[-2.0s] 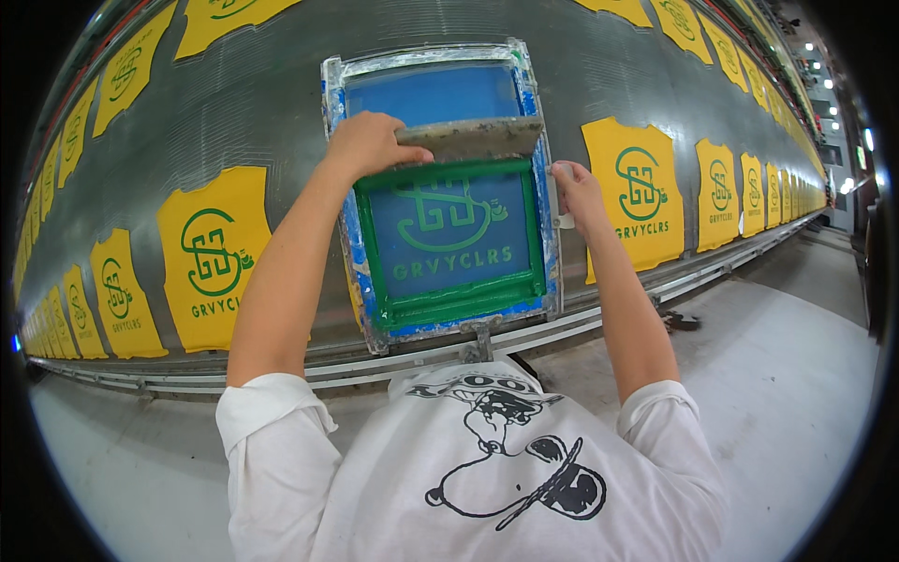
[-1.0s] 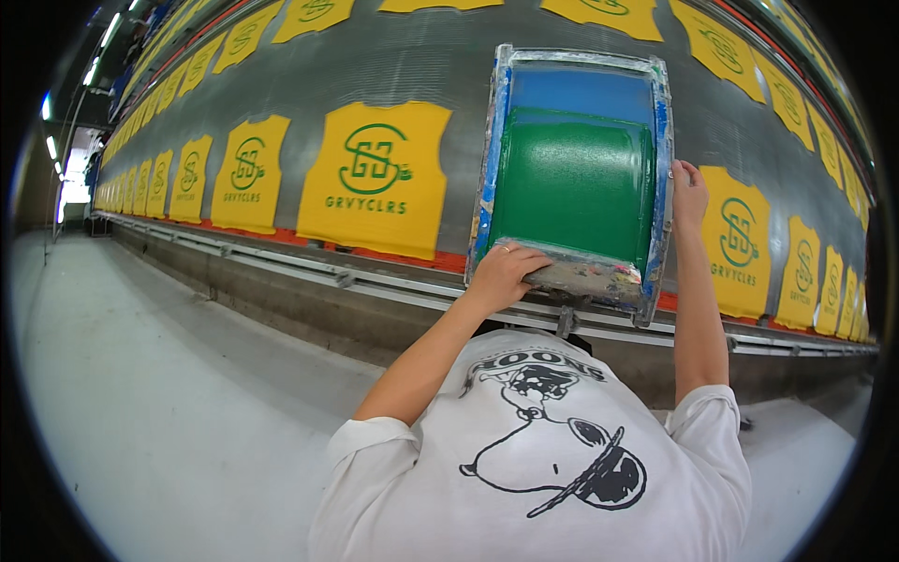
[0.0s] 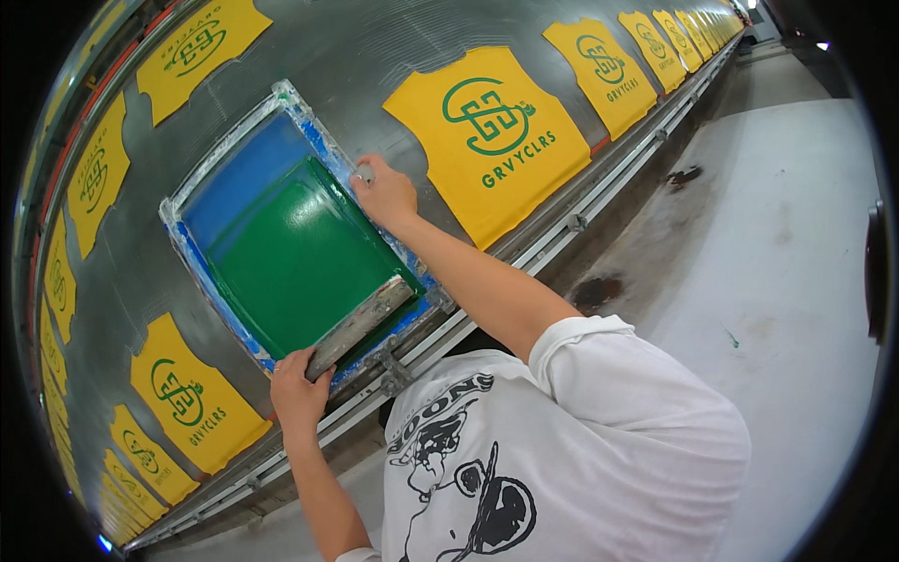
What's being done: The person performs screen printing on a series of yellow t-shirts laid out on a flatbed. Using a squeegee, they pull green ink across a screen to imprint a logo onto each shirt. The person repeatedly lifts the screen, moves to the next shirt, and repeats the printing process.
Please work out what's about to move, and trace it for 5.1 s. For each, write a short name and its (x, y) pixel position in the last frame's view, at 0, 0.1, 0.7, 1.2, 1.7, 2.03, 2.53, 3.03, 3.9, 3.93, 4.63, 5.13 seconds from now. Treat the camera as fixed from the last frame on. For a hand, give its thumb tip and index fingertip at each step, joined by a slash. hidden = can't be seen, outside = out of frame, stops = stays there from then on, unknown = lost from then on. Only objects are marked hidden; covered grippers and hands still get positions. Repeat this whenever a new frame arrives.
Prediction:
ink-stained squeegee: (351, 330) (348, 328) (339, 333) (280, 195) (270, 195) (270, 201) (310, 258) (355, 327) (346, 304) (344, 298) (281, 199) (338, 293)
left hand: (329, 370)/(313, 351) (324, 366)/(307, 353) (324, 357)/(308, 352) (268, 226)/(244, 232) (260, 222)/(229, 227) (262, 227)/(228, 232) (298, 282)/(265, 289) (335, 350)/(315, 349) (338, 333)/(310, 323) (334, 328)/(308, 318) (258, 233)/(255, 214) (319, 332)/(318, 297)
right hand: (352, 182)/(363, 165) (346, 187)/(359, 168) (379, 303)/(378, 299) (315, 176)/(323, 156) (300, 180)/(310, 157) (307, 184)/(312, 164) (343, 238)/(348, 222) (393, 303)/(393, 294) (370, 235)/(384, 217) (375, 209)/(390, 193) (393, 161)/(402, 161) (380, 149)/(388, 146)

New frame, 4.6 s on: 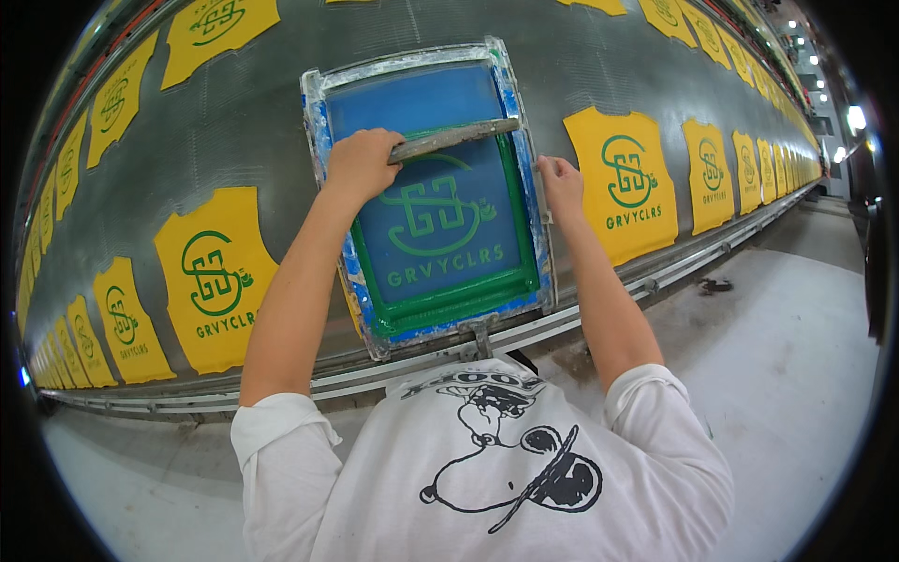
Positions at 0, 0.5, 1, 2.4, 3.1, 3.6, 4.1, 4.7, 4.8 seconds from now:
blue screen printing frame: (431, 197) (432, 184) (386, 211) (211, 280) stops
ink-stained squeegee: (435, 140) (454, 253) (430, 315) (203, 203) (197, 203) (200, 245) (230, 334) (242, 367) (243, 366)
left hand: (396, 161)/(399, 140) (415, 283)/(434, 249) (393, 345)/(398, 313) (179, 230)/(169, 223) (176, 228)/(165, 221) (182, 263)/(169, 256) (211, 345)/(199, 334) (223, 377)/(213, 367) (227, 376)/(214, 365)
right hand: (540, 158)/(541, 161) (537, 143)/(537, 143) (512, 123)/(513, 116) (247, 215)/(276, 181) (228, 204)/(240, 183) (230, 240)/(237, 224) (262, 328)/(262, 321) (281, 366)/(278, 363) (279, 364)/(278, 359)

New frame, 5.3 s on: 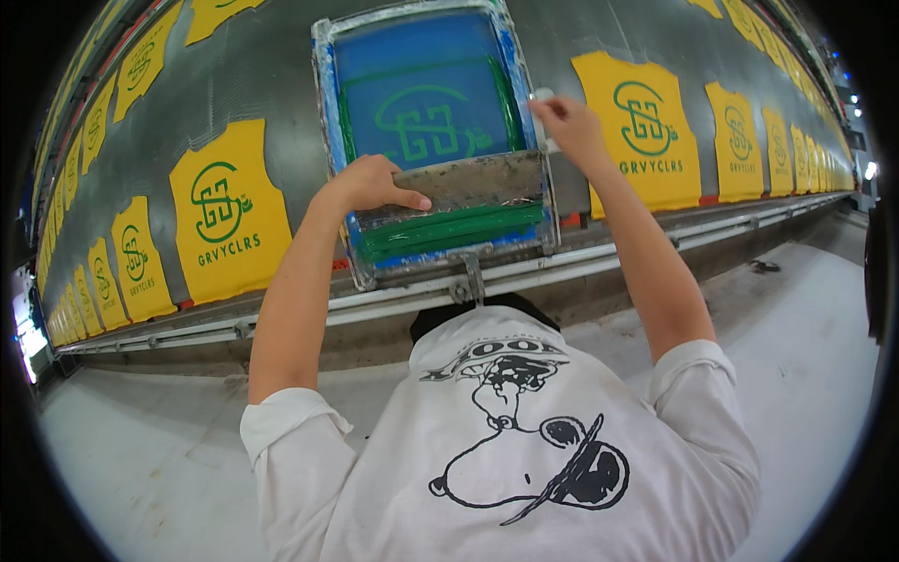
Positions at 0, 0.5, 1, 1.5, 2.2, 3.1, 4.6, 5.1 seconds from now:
blue screen printing frame: (433, 140) (432, 134) (435, 129) (432, 118) (238, 187) (244, 202) stops
ink-stained squeegee: (454, 183) (424, 64) (429, 94) (459, 232) (246, 283) (223, 139) (220, 159) (228, 226)
left hand: (427, 208)/(396, 189) (395, 83)/(374, 71) (408, 111)/(416, 91) (428, 261)/(444, 228) (232, 298)/(232, 276) (209, 159)/(207, 150) (203, 178)/(193, 176) (211, 241)/(204, 233)
right hand: (526, 115)/(542, 117) (543, 99)/(546, 103) (544, 91)/(548, 94) (547, 61)/(553, 64) (310, 139)/(325, 132) (59, 363)/(74, 302) (248, 152)/(255, 138) (257, 217)/(261, 206)

